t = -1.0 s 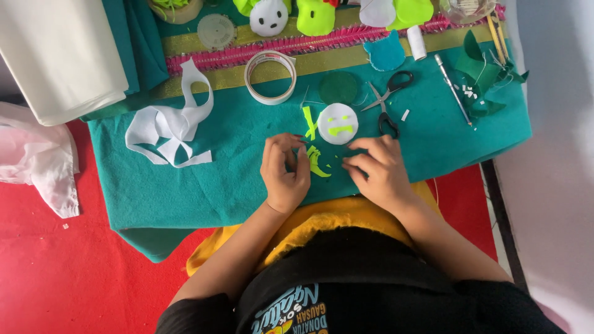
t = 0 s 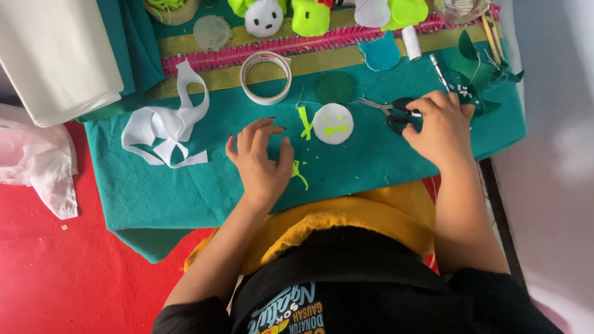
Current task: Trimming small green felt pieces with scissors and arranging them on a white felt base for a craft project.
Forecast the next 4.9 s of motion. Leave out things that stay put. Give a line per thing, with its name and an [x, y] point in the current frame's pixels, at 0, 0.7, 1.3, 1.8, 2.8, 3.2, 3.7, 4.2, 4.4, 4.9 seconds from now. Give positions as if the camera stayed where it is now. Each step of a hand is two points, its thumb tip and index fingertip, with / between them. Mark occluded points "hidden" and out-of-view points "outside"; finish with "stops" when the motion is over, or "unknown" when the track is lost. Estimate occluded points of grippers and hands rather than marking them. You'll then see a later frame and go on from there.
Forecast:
black-handled scissors: [390, 110] [441, 88] [323, 164] [327, 159] [329, 172] [330, 183] stops
lime green felt piece: [299, 173] [291, 172] [292, 169] [310, 158] [306, 152] [304, 149] [312, 153] [316, 157] stops
left hand: [283, 141]/[282, 131] [293, 162]/[286, 158] [296, 171]/[292, 153] [299, 152]/[297, 147] [301, 156]/[286, 142] [301, 155]/[286, 135] [310, 158]/[293, 140] [312, 163]/[295, 142] stops
right hand: [410, 126]/[411, 111] [426, 109]/[451, 92] [318, 184]/[329, 166] [315, 170]/[327, 158] [313, 189]/[327, 175] [318, 200]/[330, 184] [319, 198]/[328, 187] [321, 203]/[332, 188] stops

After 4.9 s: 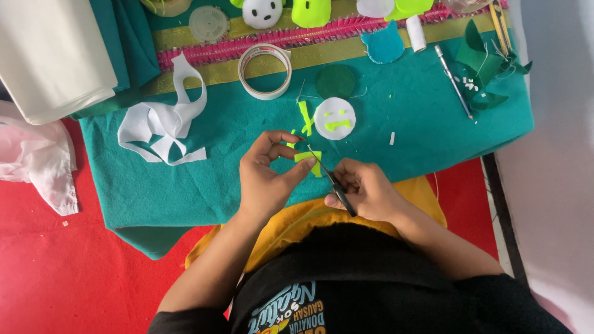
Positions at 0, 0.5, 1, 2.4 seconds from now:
black-handled scissors: [332, 180] [333, 179] [333, 178] [416, 108]
left hand: [312, 161]/[297, 140] [311, 161]/[296, 140] [312, 162]/[298, 139] [313, 141]/[310, 129]
right hand: [323, 202]/[336, 188] [324, 201]/[338, 188] [325, 201]/[341, 188] [397, 120]/[399, 113]

